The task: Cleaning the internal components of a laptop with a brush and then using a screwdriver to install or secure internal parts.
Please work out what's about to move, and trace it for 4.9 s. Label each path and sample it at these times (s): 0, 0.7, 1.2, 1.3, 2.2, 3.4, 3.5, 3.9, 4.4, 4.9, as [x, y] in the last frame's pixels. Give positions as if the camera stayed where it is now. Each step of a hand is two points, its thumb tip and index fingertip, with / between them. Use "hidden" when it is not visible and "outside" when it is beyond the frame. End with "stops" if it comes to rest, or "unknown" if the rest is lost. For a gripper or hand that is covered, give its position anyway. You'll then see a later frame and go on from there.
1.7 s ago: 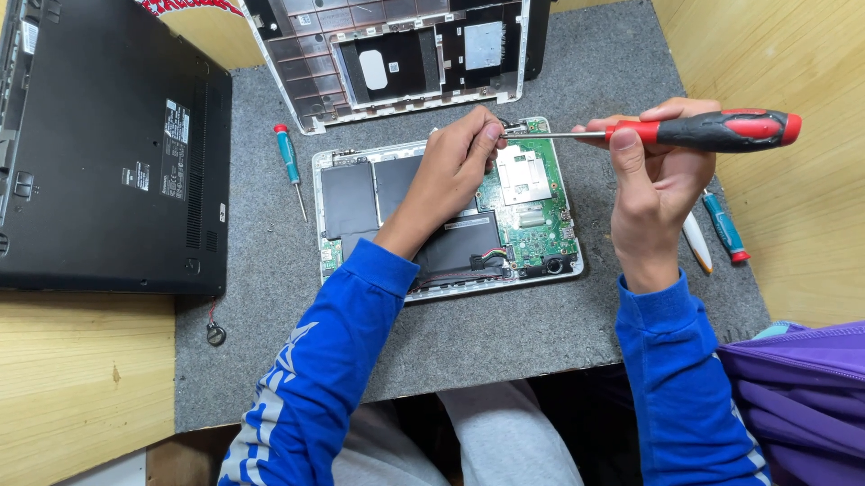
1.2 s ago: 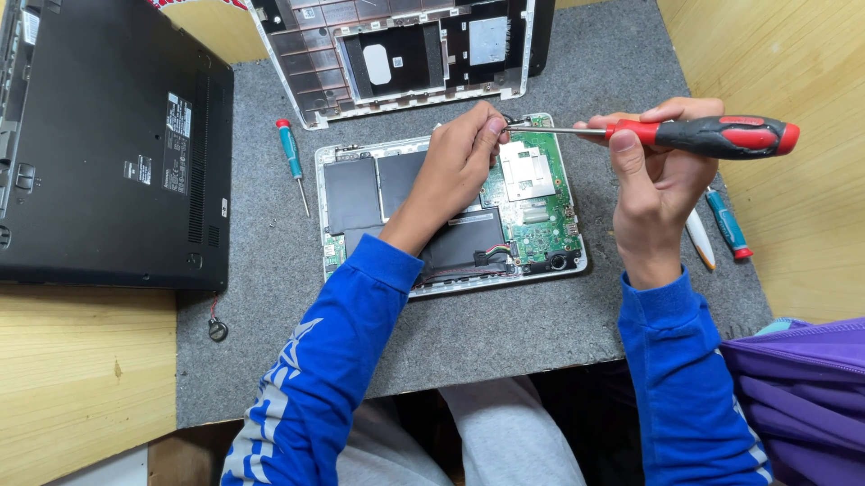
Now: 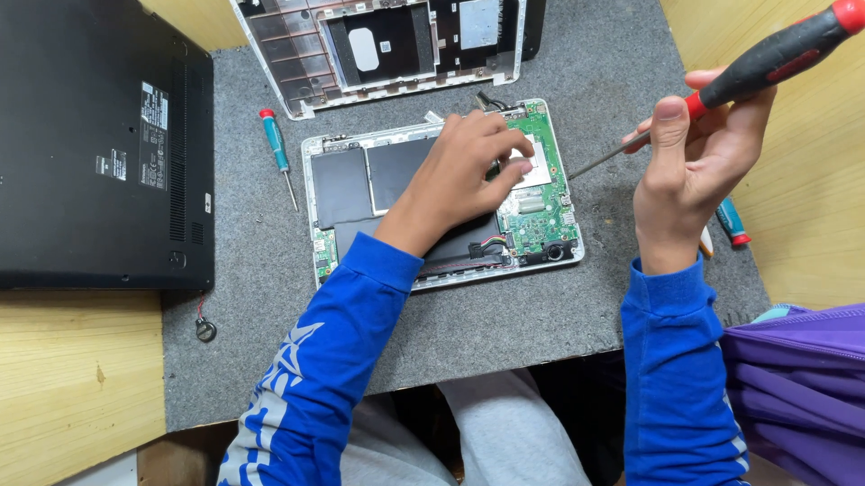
large red and black screwdriver: [703, 101] [672, 108] [651, 90] [629, 84] [612, 95] [624, 84] [627, 84] [606, 74] [615, 85] [566, 93]
left hand: [529, 165]/[524, 164] [531, 174]/[530, 170] [562, 167]/[560, 158] [579, 159]/[562, 155] [575, 155]/[572, 163] [583, 149]/[580, 128] [588, 162]/[579, 130] [572, 146]/[568, 146] [577, 145]/[577, 156] [565, 140]/[582, 125]
right hand: [674, 94]/[692, 87] [638, 102]/[669, 90] [606, 82]/[646, 78] [580, 79]/[623, 78] [597, 104]/[596, 55] [577, 96]/[621, 94] [578, 97]/[631, 90] [604, 92]/[608, 33] [599, 105]/[622, 41] [555, 102]/[570, 92]

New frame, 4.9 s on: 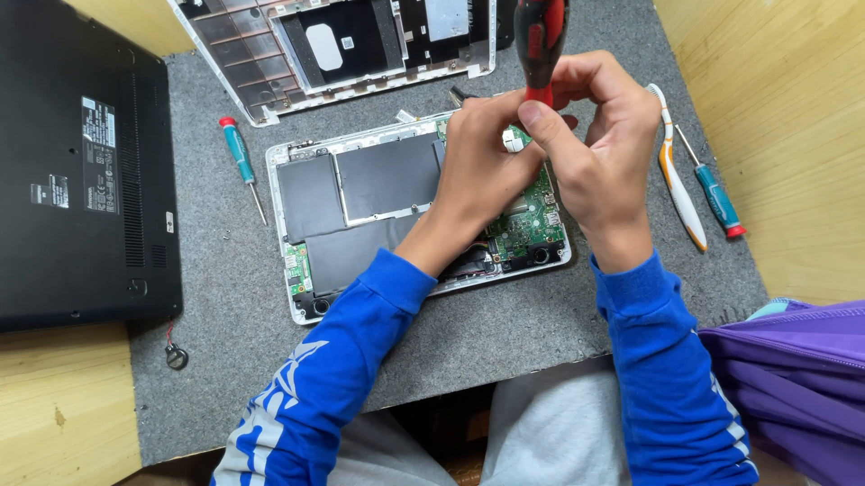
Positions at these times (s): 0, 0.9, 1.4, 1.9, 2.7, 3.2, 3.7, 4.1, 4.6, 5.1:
large red and black screwdriver: [538, 89] [615, 60] [614, 63] [731, 86] [568, 243] stops
orange and white toothbrush: [670, 171] [670, 171] [670, 171] [670, 171] [662, 177] [513, 244] [540, 232] [541, 229] [539, 221] [535, 211]
left hand: [541, 140]/[558, 122] [587, 124]/[586, 97] [571, 129]/[579, 132] [570, 136]/[577, 122] [444, 104]/[445, 120] [451, 119]/[450, 73] [445, 107]/[453, 108] [465, 100]/[444, 125] [451, 111]/[465, 123] [464, 108]/[449, 130]
right hand: [526, 101]/[542, 89] [565, 71]/[596, 57] [564, 87]/[578, 40] [617, 46]/[664, 80] [676, 220]/[672, 180] [546, 320]/[531, 257] [552, 308]/[555, 247] [545, 301]/[552, 244] [537, 292]/[546, 237] [537, 283]/[543, 228]

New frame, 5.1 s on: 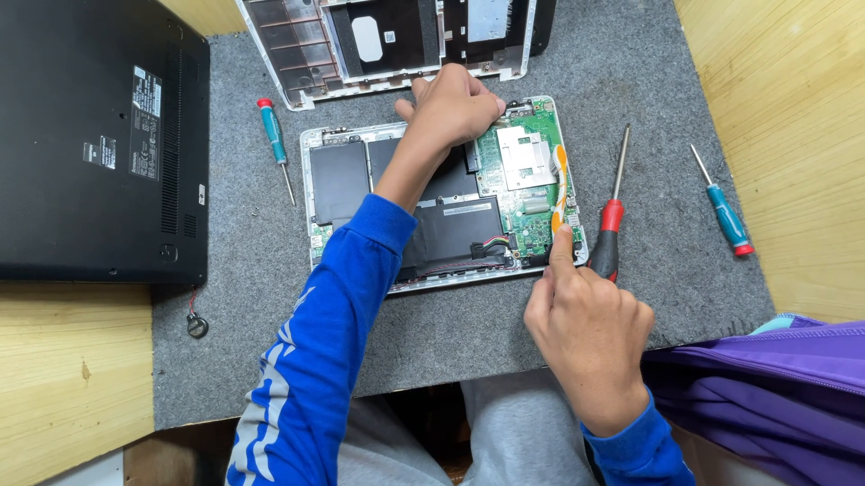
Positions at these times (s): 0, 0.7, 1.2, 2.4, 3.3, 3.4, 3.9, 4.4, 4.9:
orange and white toothbrush: [560, 209] [520, 177] [599, 115] [580, 109] [571, 107] stops
left hand: [496, 107]/[482, 126] [488, 94]/[473, 109] [503, 106]/[490, 121] [497, 109]/[495, 120] [507, 115]/[502, 124] [507, 116]/[502, 124] [512, 119]/[507, 124] [501, 126]/[505, 130] [513, 127]/[514, 128]
right hand: [555, 279]/[566, 226] [542, 213]/[525, 181] [611, 138]/[612, 117] [584, 124]/[586, 107] [577, 128]/[583, 115] stops

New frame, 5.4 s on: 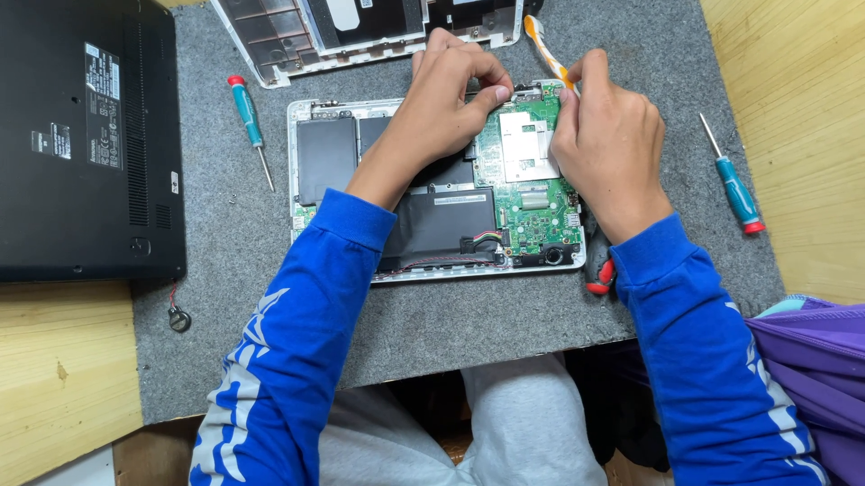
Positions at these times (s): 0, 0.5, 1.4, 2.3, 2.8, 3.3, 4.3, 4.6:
orange and white toothbrush: [564, 74] [559, 75] [578, 184] [523, 269] [510, 219] [492, 213] [507, 268] [533, 236]
left hand: [506, 89]/[509, 100] [509, 91]/[506, 104] [500, 89]/[506, 93] [472, 70]/[501, 77] [460, 80]/[482, 82] [453, 72]/[478, 75] [496, 81]/[495, 65] [492, 73]/[498, 69]
right hand: [572, 94]/[579, 82] [570, 99]/[579, 83] [596, 207]/[607, 213] [537, 299]/[546, 295] [526, 241]/[542, 245] [515, 231]/[530, 230] [522, 296]/[542, 309] [543, 261]/[558, 265]

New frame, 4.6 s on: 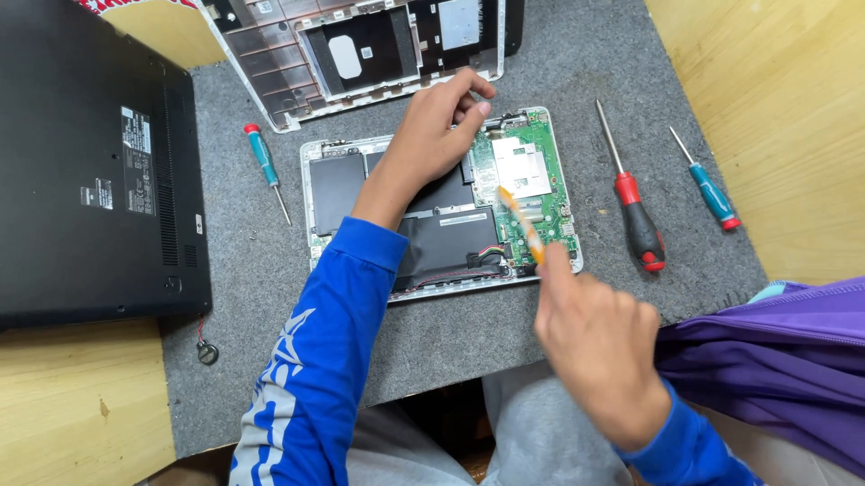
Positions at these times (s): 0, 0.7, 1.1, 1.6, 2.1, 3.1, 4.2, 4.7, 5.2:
orange and white toothbrush: [535, 246] [538, 294] [577, 265] [579, 136] [565, 129] stops
small teal screwdriver with red cap: [269, 170] [269, 170] [269, 170] [269, 170] [260, 172] [221, 146] [438, 140] [464, 124] [467, 123]
left hand: [484, 107]/[489, 104] [449, 119]/[472, 124] [448, 123]/[483, 117] [229, 132]/[231, 142] [276, 169]/[241, 164] [205, 135]/[202, 109] [385, 169]/[377, 122] [406, 177]/[407, 158] [399, 173]/[406, 167]
right hand: [545, 269]/[560, 271] [553, 327]/[570, 334] [609, 275]/[615, 271] [631, 152]/[654, 119] [602, 161]/[610, 155] [575, 133]/[587, 118] [445, 123]/[436, 115] [483, 101]/[476, 100] [484, 102]/[478, 101]

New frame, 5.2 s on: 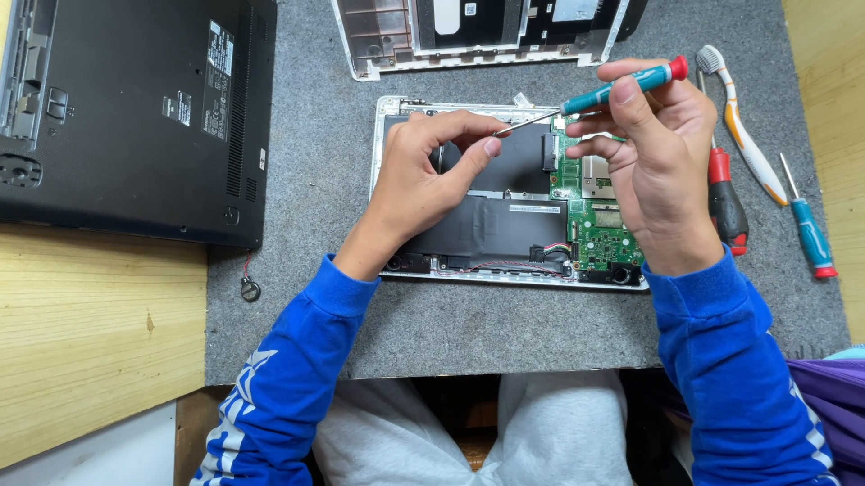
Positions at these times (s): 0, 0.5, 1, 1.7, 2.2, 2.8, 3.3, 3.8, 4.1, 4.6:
small teal screwdriver with red cap: [587, 101] [585, 102] [580, 105] [734, 80] [698, 79] [675, 83] [671, 85] [670, 85] [668, 87] [667, 66]
opened white laptop base with green circuit board: [508, 193] [508, 193] [508, 193] [513, 190] [500, 197] [495, 213] stops
left hand: [497, 143]/[505, 137] [495, 133]/[511, 118] [487, 127]/[505, 111] [506, 185]/[515, 126] [467, 163]/[474, 140] [480, 172]/[474, 130] [482, 177]/[477, 132] [481, 177]/[479, 133] [481, 177]/[481, 132] [515, 148]/[515, 125]
right hand: [618, 80]/[602, 79] [618, 84]/[608, 75] [599, 104]/[602, 86] [773, 35]/[758, 49] [720, 48]/[719, 51] [691, 54]/[693, 54] [689, 52]/[692, 53] [683, 55]/[684, 57] [682, 57]/[682, 60] [647, 42]/[686, 75]

